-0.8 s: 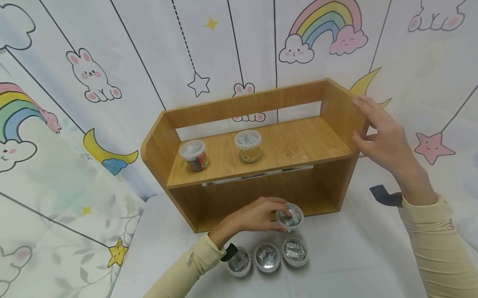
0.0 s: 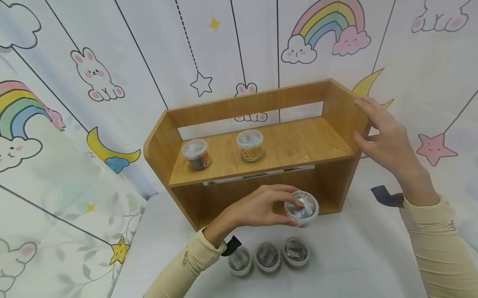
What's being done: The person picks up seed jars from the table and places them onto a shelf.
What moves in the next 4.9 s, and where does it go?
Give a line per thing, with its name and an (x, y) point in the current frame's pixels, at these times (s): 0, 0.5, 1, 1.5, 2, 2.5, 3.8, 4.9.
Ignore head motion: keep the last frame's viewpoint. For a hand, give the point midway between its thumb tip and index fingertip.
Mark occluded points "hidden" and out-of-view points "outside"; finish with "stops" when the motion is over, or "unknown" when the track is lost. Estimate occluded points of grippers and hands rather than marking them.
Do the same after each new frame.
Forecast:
clear seed jar with pale yellow label: (302, 209) (310, 187) (317, 175) (319, 153) (316, 136) (313, 134) (312, 138) (310, 138)
left hand: (300, 219) (309, 198) (316, 184) (320, 160) (319, 142) (318, 136) (319, 138) (313, 151)

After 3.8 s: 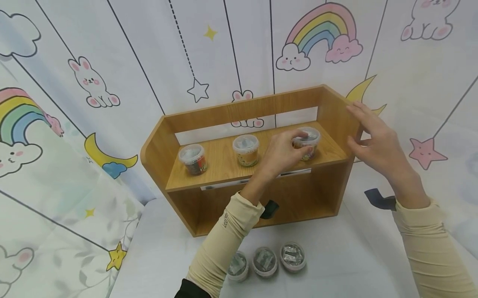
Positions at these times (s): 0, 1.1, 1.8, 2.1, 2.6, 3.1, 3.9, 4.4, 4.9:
left hand: (313, 142) (306, 156) (298, 187) (290, 198) (271, 215) (243, 231) (229, 263) (230, 271) (234, 274)

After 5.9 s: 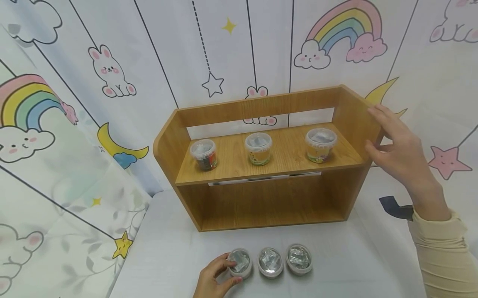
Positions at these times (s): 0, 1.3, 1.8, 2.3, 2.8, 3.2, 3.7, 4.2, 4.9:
clear seed jar with orange label: (240, 263) (222, 236) (217, 224) (216, 222) (216, 223) (217, 220) (217, 216) (217, 214) (219, 207)
left hand: (240, 274) (223, 245) (219, 232) (219, 229) (216, 231) (223, 234) (224, 236) (229, 237) (233, 232)

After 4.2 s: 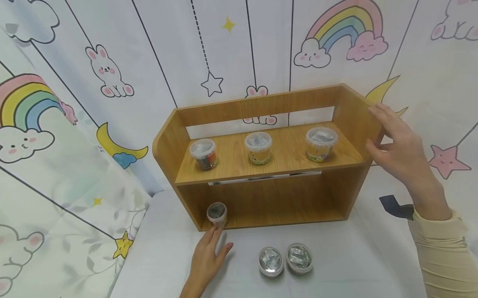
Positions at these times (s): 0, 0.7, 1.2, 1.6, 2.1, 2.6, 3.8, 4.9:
left hand: (229, 236) (233, 231) (235, 241) (239, 245) (249, 257) (261, 267) (269, 271) (269, 264)

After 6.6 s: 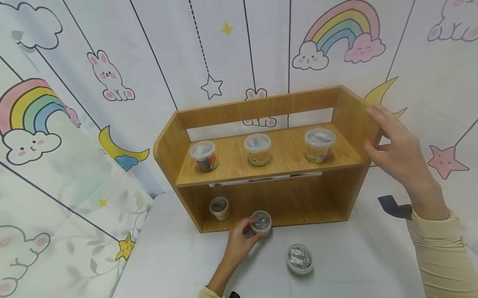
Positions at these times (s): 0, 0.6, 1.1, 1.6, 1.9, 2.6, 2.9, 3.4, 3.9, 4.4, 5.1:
clear seed jar with red label: (261, 223) (261, 223) (258, 214) (258, 213) (258, 211) (258, 209) (258, 206) stops
left hand: (263, 230) (262, 229) (262, 225) (268, 233) (269, 233) (273, 234) (276, 235) (276, 238) (283, 252) (293, 266) (298, 266)

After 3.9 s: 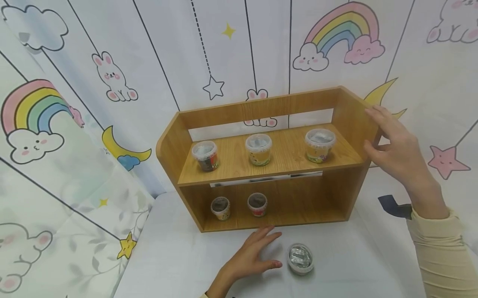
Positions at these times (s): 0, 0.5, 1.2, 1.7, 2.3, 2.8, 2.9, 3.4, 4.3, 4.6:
clear seed jar with foil packet: (300, 258) (300, 258) (301, 258) (303, 257) (313, 244) (315, 229) (315, 226) (317, 215) stops
left hand: (284, 251) (293, 265) (298, 265) (300, 263) (311, 249) (314, 236) (315, 232) (316, 220) stops

